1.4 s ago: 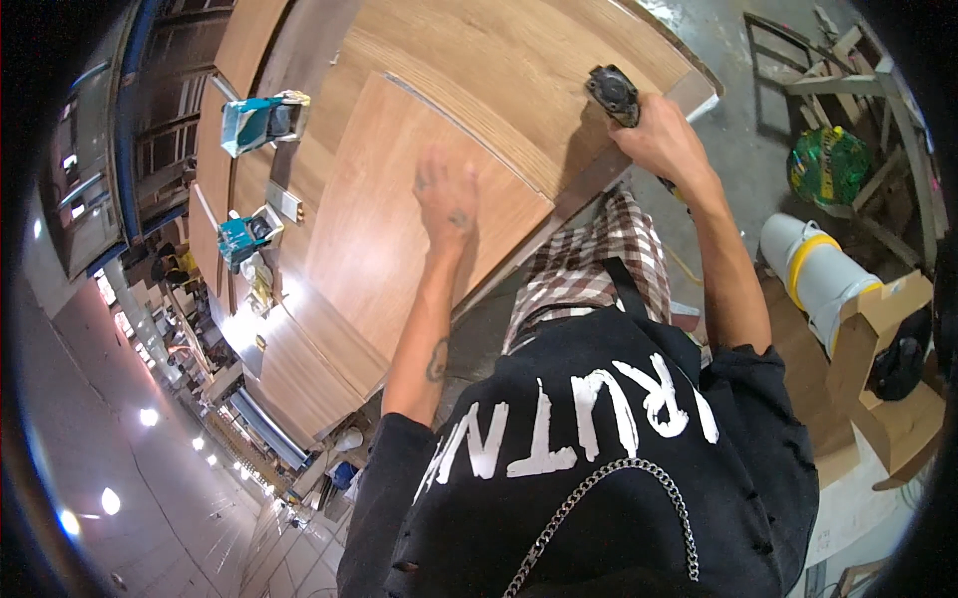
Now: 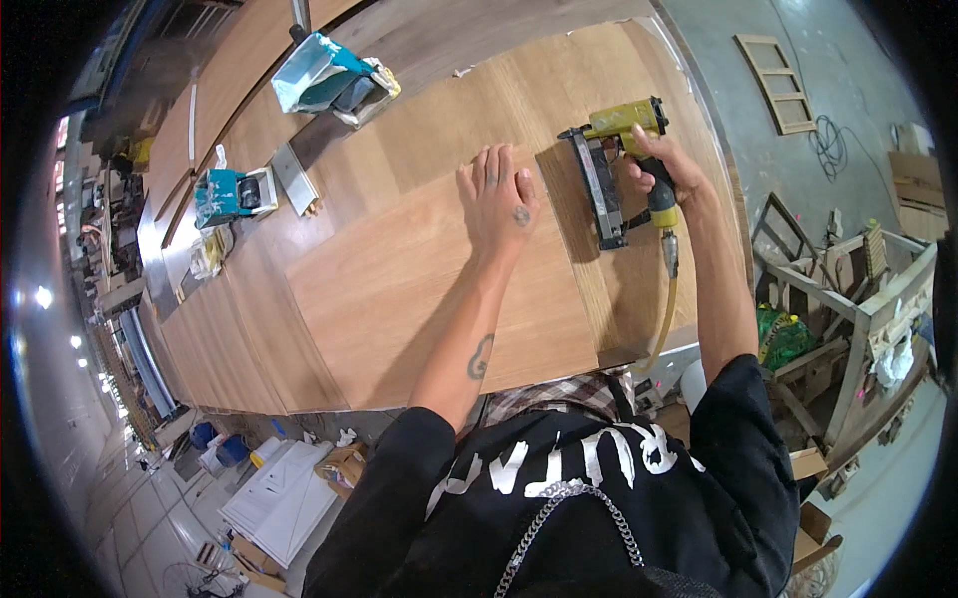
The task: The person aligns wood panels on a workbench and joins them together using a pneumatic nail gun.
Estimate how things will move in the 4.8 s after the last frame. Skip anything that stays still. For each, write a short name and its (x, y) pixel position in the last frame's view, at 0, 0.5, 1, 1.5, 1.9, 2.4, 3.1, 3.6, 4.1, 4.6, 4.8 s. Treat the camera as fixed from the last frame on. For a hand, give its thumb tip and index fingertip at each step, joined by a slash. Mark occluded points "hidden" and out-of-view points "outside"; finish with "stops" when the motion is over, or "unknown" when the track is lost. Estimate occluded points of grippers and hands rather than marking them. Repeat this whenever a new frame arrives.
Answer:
yellow and black pneumatic nail gun: (623, 155) (620, 154) (622, 148) (618, 157) (629, 148) (629, 139) (629, 141) (630, 137) stops
light wood rectangular panel: (442, 292) (449, 275) (439, 276) (463, 261) (510, 221) (553, 173) (565, 167) stops
left hand: (523, 173)/(508, 151) (522, 178)/(506, 154) (523, 179)/(507, 156) (516, 179)/(502, 158) (499, 184)/(486, 162) (496, 176)/(473, 161) (497, 147)/(473, 163) (501, 152)/(485, 164) (501, 156)/(486, 170) (466, 128)/(461, 121) (481, 144)/(463, 104)
right hand: (636, 132)/(627, 150) (616, 131)/(611, 148) (623, 127)/(623, 144) (609, 139)/(609, 155) (634, 135)/(626, 154) (646, 135)/(624, 155) (637, 139)/(620, 151) (634, 138)/(624, 150) (630, 140)/(624, 155) (636, 132)/(623, 145) (637, 129)/(621, 143)

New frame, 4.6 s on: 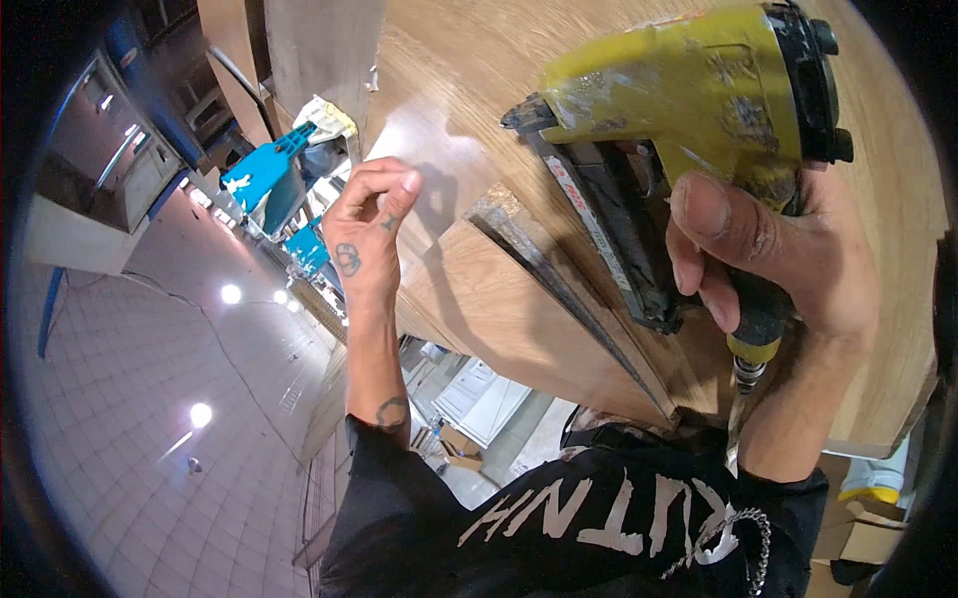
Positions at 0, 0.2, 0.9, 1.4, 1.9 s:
yellow and black pneumatic nail gun: (684, 149) (681, 163) (682, 176) (513, 239) (524, 228)
light wood rectangular panel: (506, 314) (506, 314) (452, 352) (474, 328) (496, 312)
left hand: (413, 188)/(409, 170) (444, 201)/(397, 141) (526, 194)/(517, 173) (529, 189)/(519, 174) (540, 195)/(515, 170)
right hand: (669, 191)/(670, 181) (670, 185)/(667, 173) (726, 186)/(706, 162) (489, 270)/(540, 221) (501, 248)/(543, 202)

